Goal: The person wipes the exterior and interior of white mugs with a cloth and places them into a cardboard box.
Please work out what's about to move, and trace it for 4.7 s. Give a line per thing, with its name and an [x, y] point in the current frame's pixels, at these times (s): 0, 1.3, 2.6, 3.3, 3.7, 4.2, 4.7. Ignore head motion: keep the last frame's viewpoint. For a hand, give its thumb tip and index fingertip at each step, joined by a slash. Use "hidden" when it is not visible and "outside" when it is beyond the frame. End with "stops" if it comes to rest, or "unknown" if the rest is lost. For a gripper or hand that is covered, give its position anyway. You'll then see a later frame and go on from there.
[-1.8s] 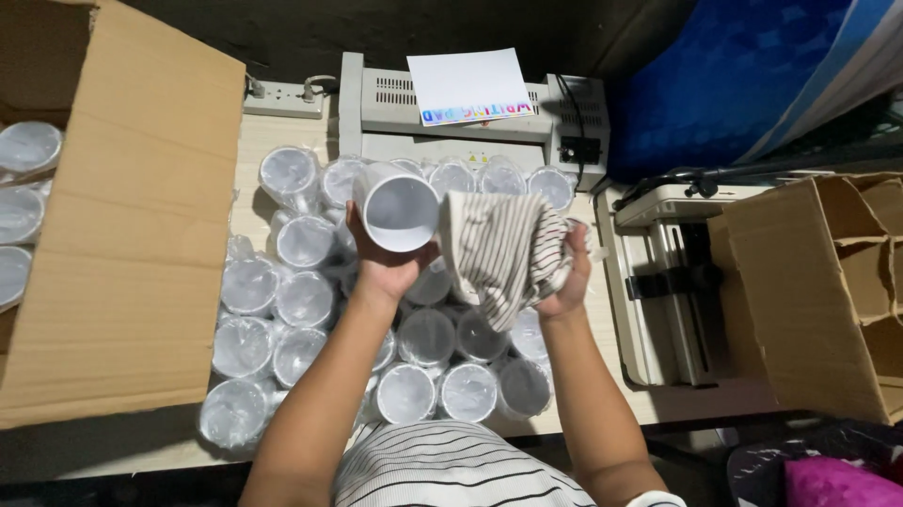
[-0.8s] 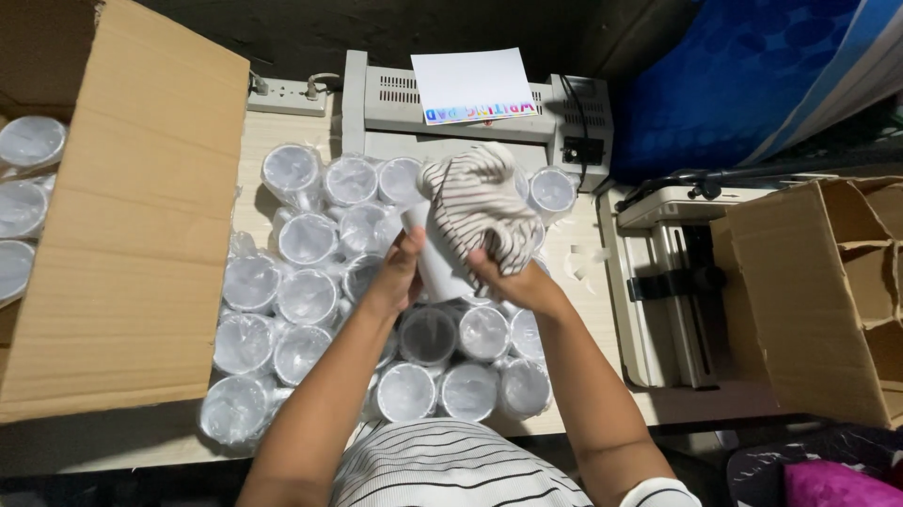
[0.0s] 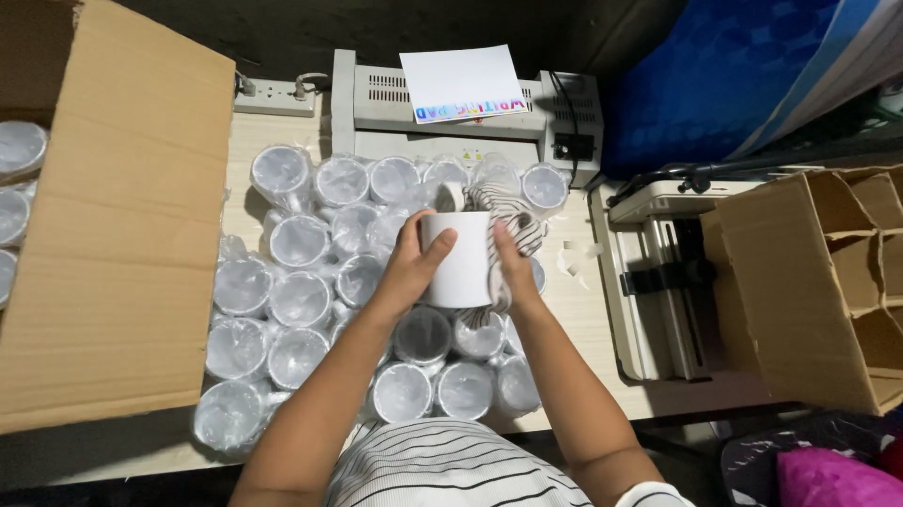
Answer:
white ceramic mug: [456, 259] [464, 237] [466, 235] [471, 270] [439, 241] [428, 246] [430, 244]
striped cloth: [508, 232] [485, 230] [523, 218] [514, 211] [513, 236] [486, 252] [496, 253]
left hand: [448, 235]/[432, 211] [431, 221]/[428, 227] [488, 293]/[429, 204] [470, 301]/[454, 223] [409, 261]/[431, 217] [424, 240]/[415, 210] [418, 231]/[419, 210]
right hand: [497, 227]/[478, 227] [471, 253]/[469, 234] [516, 237]/[499, 223] [535, 214]/[514, 205] [495, 227]/[486, 214] [478, 253]/[470, 232] [466, 280]/[462, 275]

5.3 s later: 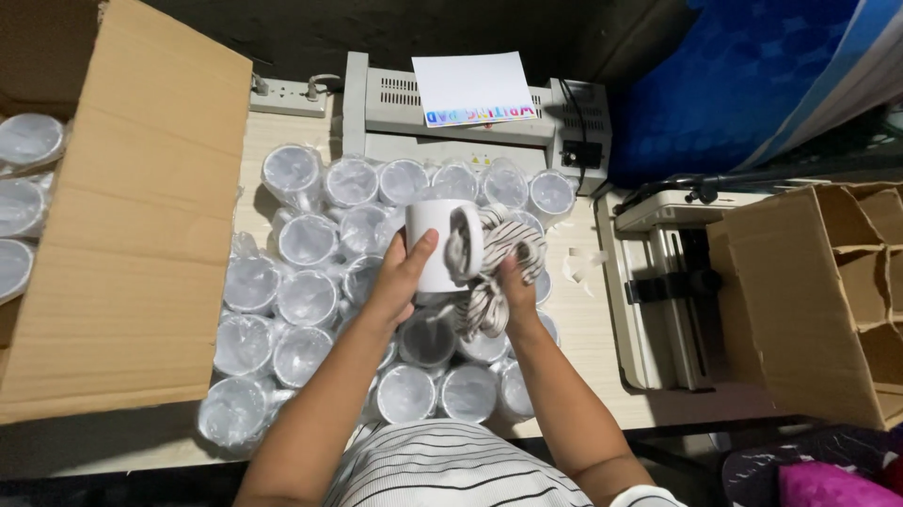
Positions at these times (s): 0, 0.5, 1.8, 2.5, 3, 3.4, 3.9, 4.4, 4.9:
white ceramic mug: [439, 246] [437, 231] [457, 256] [478, 263] [472, 258] [466, 253] [464, 256] [478, 274] [482, 265]
striped cloth: [501, 256] [512, 246] [487, 208] [495, 208] [518, 219] [522, 235] [517, 237] [499, 208] [534, 225]
left hand: [430, 233]/[431, 221] [464, 255]/[392, 202] [421, 227]/[462, 227] [444, 242]/[466, 240] [433, 227]/[448, 224] [404, 214]/[423, 218] [469, 276]/[425, 223] [459, 316]/[459, 238] [491, 315]/[452, 219]
right hand: [507, 255]/[490, 239] [487, 242]/[485, 237] [498, 254]/[482, 245] [537, 221]/[484, 215] [533, 223]/[493, 220] [526, 237]/[485, 226] [517, 240]/[483, 230] [539, 236]/[492, 224] [553, 234]/[509, 210]

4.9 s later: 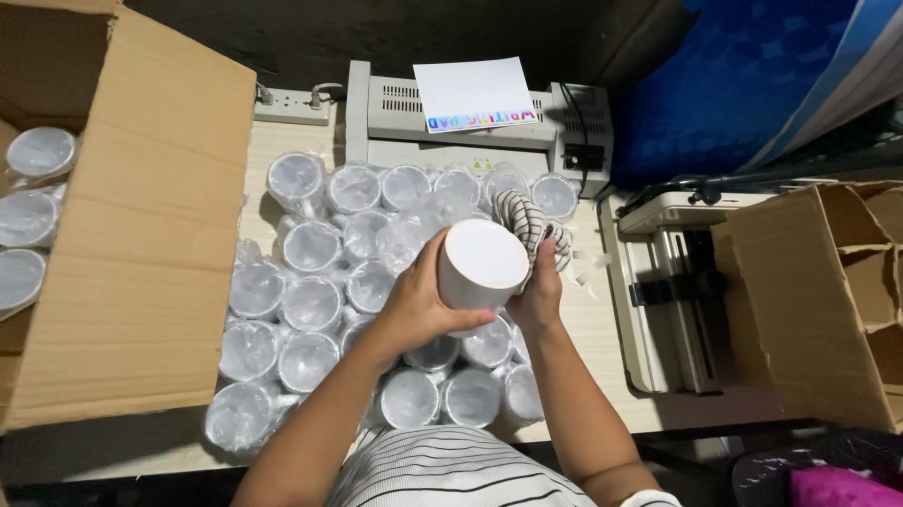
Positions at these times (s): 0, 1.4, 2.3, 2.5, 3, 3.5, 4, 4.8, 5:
white ceramic mug: [481, 272] [463, 246] [466, 248] [448, 231] [421, 213] [408, 228] [407, 232] stops
striped cloth: [533, 231] [539, 238] [520, 226] [479, 293] [481, 270] [552, 271] [557, 271] [505, 272] [490, 297]
left hand: [490, 321]/[451, 226] [447, 253]/[433, 216] [416, 230]/[470, 235] [397, 218]/[453, 217] [378, 223]/[402, 201] [362, 229]/[402, 219] stops
right hand: [552, 241]/[508, 217] [550, 229]/[520, 217] [504, 208]/[466, 212] [479, 229]/[453, 226] [450, 272]/[447, 255] [565, 260]/[564, 250] [567, 276]/[563, 248] [555, 288]/[524, 273] [546, 319]/[522, 268]

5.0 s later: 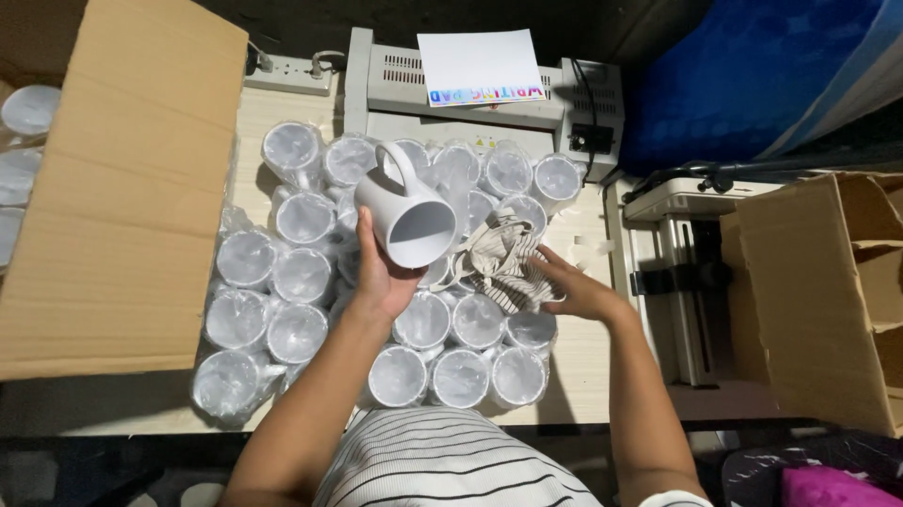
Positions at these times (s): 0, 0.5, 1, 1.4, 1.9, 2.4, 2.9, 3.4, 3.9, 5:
white ceramic mug: [405, 215] [391, 220] [381, 221] [486, 224] [554, 251] [504, 245] [482, 248] [478, 238] [488, 230] [454, 228]
clear plastic bag: [454, 190] [454, 190] [454, 190] [454, 190] [453, 209] [449, 234] [476, 194] [471, 188] [473, 210] [446, 225]
left hand: [358, 214]/[401, 203] [338, 216]/[390, 211] [369, 222]/[383, 215] [427, 211]/[424, 203] [461, 198]/[437, 180] [463, 196]/[469, 193] [468, 222]/[468, 213] [449, 243]/[432, 215] [459, 275]/[460, 265] [431, 246]/[426, 249]
right hand: [549, 310]/[527, 257] [540, 261]/[544, 252] [416, 242]/[394, 199] [522, 237]/[518, 204] [545, 251]/[525, 240] [498, 220]/[493, 187] [506, 241]/[497, 221] [498, 238]/[500, 222] [513, 228]/[523, 199] [466, 211]/[476, 218]

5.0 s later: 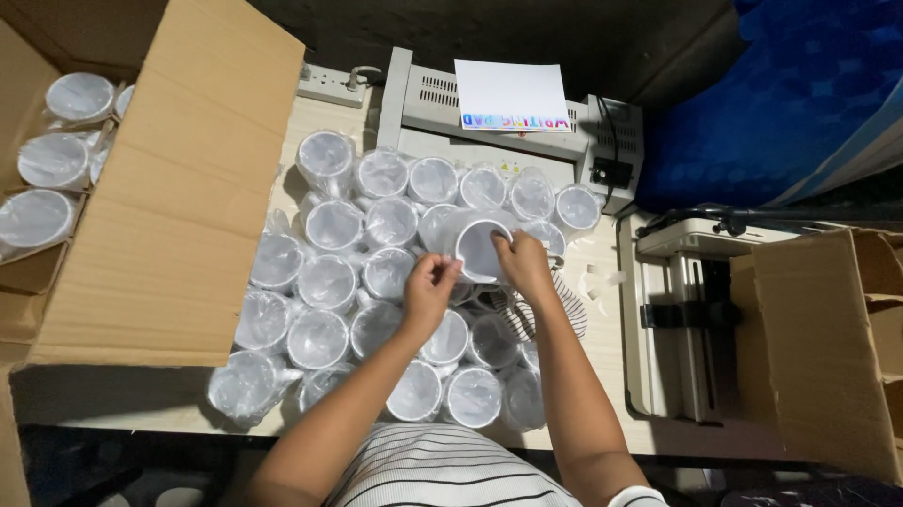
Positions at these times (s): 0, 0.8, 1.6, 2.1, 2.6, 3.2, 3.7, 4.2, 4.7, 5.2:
white ceramic mug: [481, 249] [466, 246] [472, 243] [470, 243] [469, 241] [478, 246] [470, 245] [468, 244] [464, 237] [468, 231]
clear plastic bag: [473, 245] [469, 249] [497, 254] [474, 249] [478, 249] [483, 252] [473, 247] [469, 247] [464, 239] [467, 233]
left hand: [458, 265]/[452, 267] [443, 251]/[437, 253] [482, 316]/[474, 261] [476, 283]/[467, 268] [464, 275]/[460, 274] [480, 278]/[477, 272] [469, 256]/[470, 253] [454, 259]/[450, 238] [454, 272]/[450, 258] [460, 270]/[449, 260]
right hand: [495, 233]/[503, 241] [486, 236]/[493, 247] [536, 239]/[531, 246] [478, 281]/[472, 283] [478, 305]/[511, 248] [479, 279]/[484, 254] [469, 281]/[481, 258] [458, 278]/[467, 269] [458, 273]/[465, 266] [465, 272]/[479, 260]

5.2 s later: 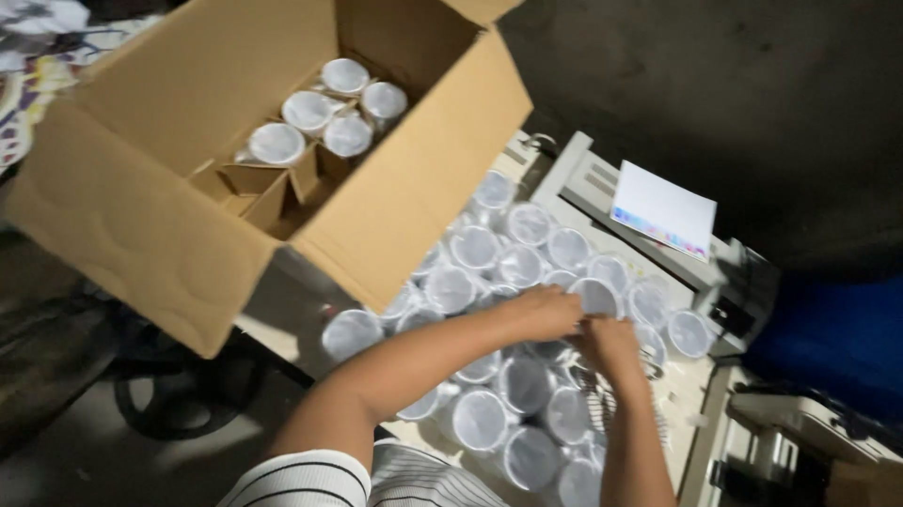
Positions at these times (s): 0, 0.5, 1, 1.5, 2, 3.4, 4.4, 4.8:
white ceramic mug: [591, 304] [505, 83] [307, 104] [311, 104] [320, 157] [337, 183] [320, 185] [319, 187]
clear plastic bag: [591, 306] [507, 76] [314, 98] [312, 106] [331, 170] [336, 198] [319, 191] [319, 193]
left hand: [572, 333]/[564, 320] [475, 69]/[464, 60] [284, 89]/[307, 96] [308, 80]/[309, 75] [302, 101]/[307, 109] [330, 152]/[332, 154] [317, 172]/[318, 176] [317, 169]/[322, 175]
right hand: [567, 338]/[584, 334] [472, 153]/[481, 139] [328, 126]/[336, 129] [314, 132]/[324, 128] [314, 150]/[329, 149] [319, 174]/[330, 171] [315, 158]/[322, 154] [326, 161]/[332, 158]

